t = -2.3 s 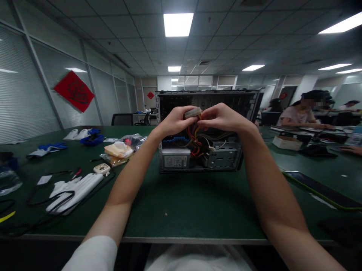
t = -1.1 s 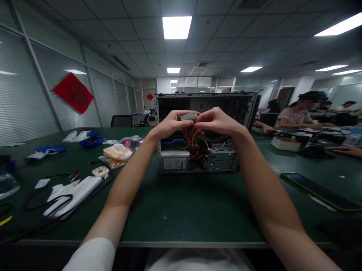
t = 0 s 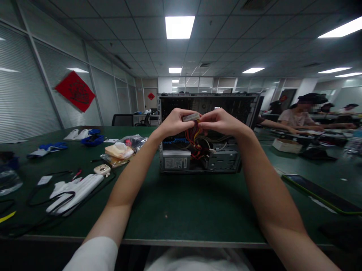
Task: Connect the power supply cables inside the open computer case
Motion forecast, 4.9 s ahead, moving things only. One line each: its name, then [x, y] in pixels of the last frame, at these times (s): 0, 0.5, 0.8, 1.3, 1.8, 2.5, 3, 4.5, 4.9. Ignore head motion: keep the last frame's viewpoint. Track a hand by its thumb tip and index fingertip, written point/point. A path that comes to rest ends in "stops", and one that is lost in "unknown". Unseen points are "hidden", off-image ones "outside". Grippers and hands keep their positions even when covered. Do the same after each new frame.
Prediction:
white power connector with multicolored wires: [192, 119] [192, 118] [192, 118] [193, 118] [192, 118] [175, 124] [170, 129] [170, 131] [171, 134]
left hand: [194, 124]/[202, 123] [195, 124]/[199, 122] [195, 123]/[200, 121] [195, 124]/[200, 121] [193, 122]/[199, 118] [178, 108]/[178, 108] [159, 83]/[161, 94] [161, 104]/[155, 111] [178, 111]/[181, 110]
right hand: [196, 129]/[196, 130] [194, 129]/[197, 130] [198, 127]/[199, 130] [195, 129]/[199, 131] [194, 128]/[199, 129] [179, 127]/[186, 135] [173, 130]/[177, 132] [170, 128]/[173, 132] [191, 119]/[195, 125]

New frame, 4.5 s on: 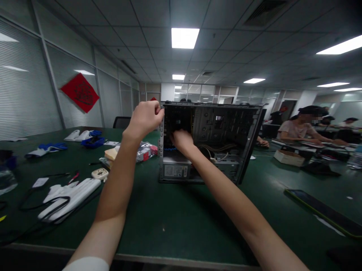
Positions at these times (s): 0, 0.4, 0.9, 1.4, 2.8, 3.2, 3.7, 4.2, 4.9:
white power connector with multicolored wires: [172, 137] [174, 141] [187, 141] [191, 145] [190, 146] [188, 145] [194, 144] [195, 140] [197, 131]
left hand: [164, 110]/[158, 117] [181, 118]/[184, 117] [188, 140]/[192, 142] [188, 146]/[191, 146] [182, 145]/[187, 148] [182, 144]/[184, 148] [188, 145]/[191, 147] [203, 132]/[199, 133] [196, 140]/[204, 126]
right hand: [172, 134]/[175, 137] [194, 126]/[198, 132] [206, 124]/[212, 133] [199, 128]/[207, 136] [199, 133]/[205, 140] [198, 135]/[203, 142] [198, 141]/[200, 145] [199, 135]/[196, 140] [205, 146]/[207, 153]

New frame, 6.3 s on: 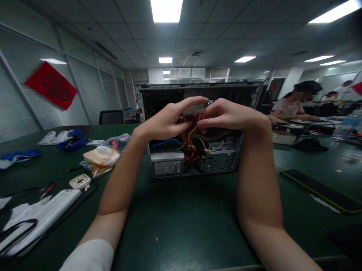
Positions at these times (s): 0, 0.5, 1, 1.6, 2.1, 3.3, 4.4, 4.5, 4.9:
left hand: [189, 126]/[211, 103] [190, 126]/[210, 105] [189, 124]/[207, 102] [187, 126]/[206, 104] [189, 126]/[206, 104] [199, 116]/[202, 103] [198, 118]/[202, 105] stops
right hand: [196, 128]/[202, 134] [198, 135]/[194, 135] [196, 132]/[194, 134] [195, 131]/[196, 134] [196, 127]/[200, 133] [196, 124]/[200, 127] [199, 116]/[201, 126] [198, 119]/[200, 127] [197, 122]/[200, 128]

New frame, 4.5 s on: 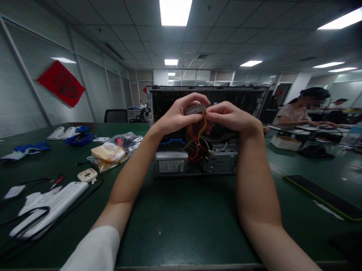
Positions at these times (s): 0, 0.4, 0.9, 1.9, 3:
white power connector with multicolored wires: [196, 111] [196, 112] [196, 114] [196, 116] [187, 113]
left hand: [204, 119]/[208, 107] [204, 120]/[211, 108] [209, 123]/[211, 110] [203, 124]/[206, 116] [195, 117]/[199, 109]
right hand: [205, 119]/[206, 128] [204, 122]/[206, 128] [205, 125]/[208, 130] [204, 129]/[208, 131] [196, 124]/[195, 128]

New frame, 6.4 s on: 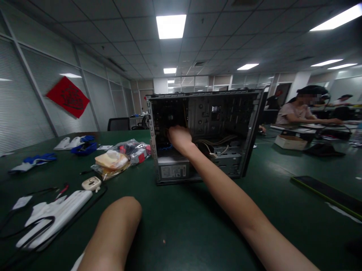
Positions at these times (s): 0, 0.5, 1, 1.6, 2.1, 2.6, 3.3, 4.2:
white power connector with multicolored wires: [169, 134] [167, 133] [165, 132] [176, 136] [181, 140] [176, 146] [167, 156] [198, 121]
right hand: [170, 132]/[171, 135] [167, 130]/[170, 133] [166, 131]/[168, 135] [186, 112]/[190, 123] [192, 113]/[198, 122] [186, 127]/[189, 140] [175, 158]/[185, 159] [204, 141]/[209, 147]

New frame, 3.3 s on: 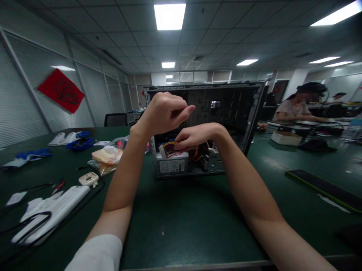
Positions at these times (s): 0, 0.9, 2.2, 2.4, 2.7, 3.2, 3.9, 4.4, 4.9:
white power connector with multicolored wires: [165, 151] [197, 115] [200, 120] [200, 119] [202, 118] [200, 117] stops
left hand: [197, 108]/[180, 120] [193, 131]/[204, 107] [194, 134]/[211, 112] [194, 133]/[210, 111] [195, 133]/[210, 110] [196, 130]/[198, 133] [200, 128]/[200, 131] [197, 127]/[199, 130] [196, 126]/[196, 130]
right hand: [173, 153]/[184, 154] [203, 135]/[208, 142] [198, 143]/[202, 151] [198, 143]/[199, 149] [200, 142]/[201, 149] [199, 140]/[201, 148] [201, 140]/[201, 148] [202, 136]/[201, 145] [202, 137]/[201, 145]

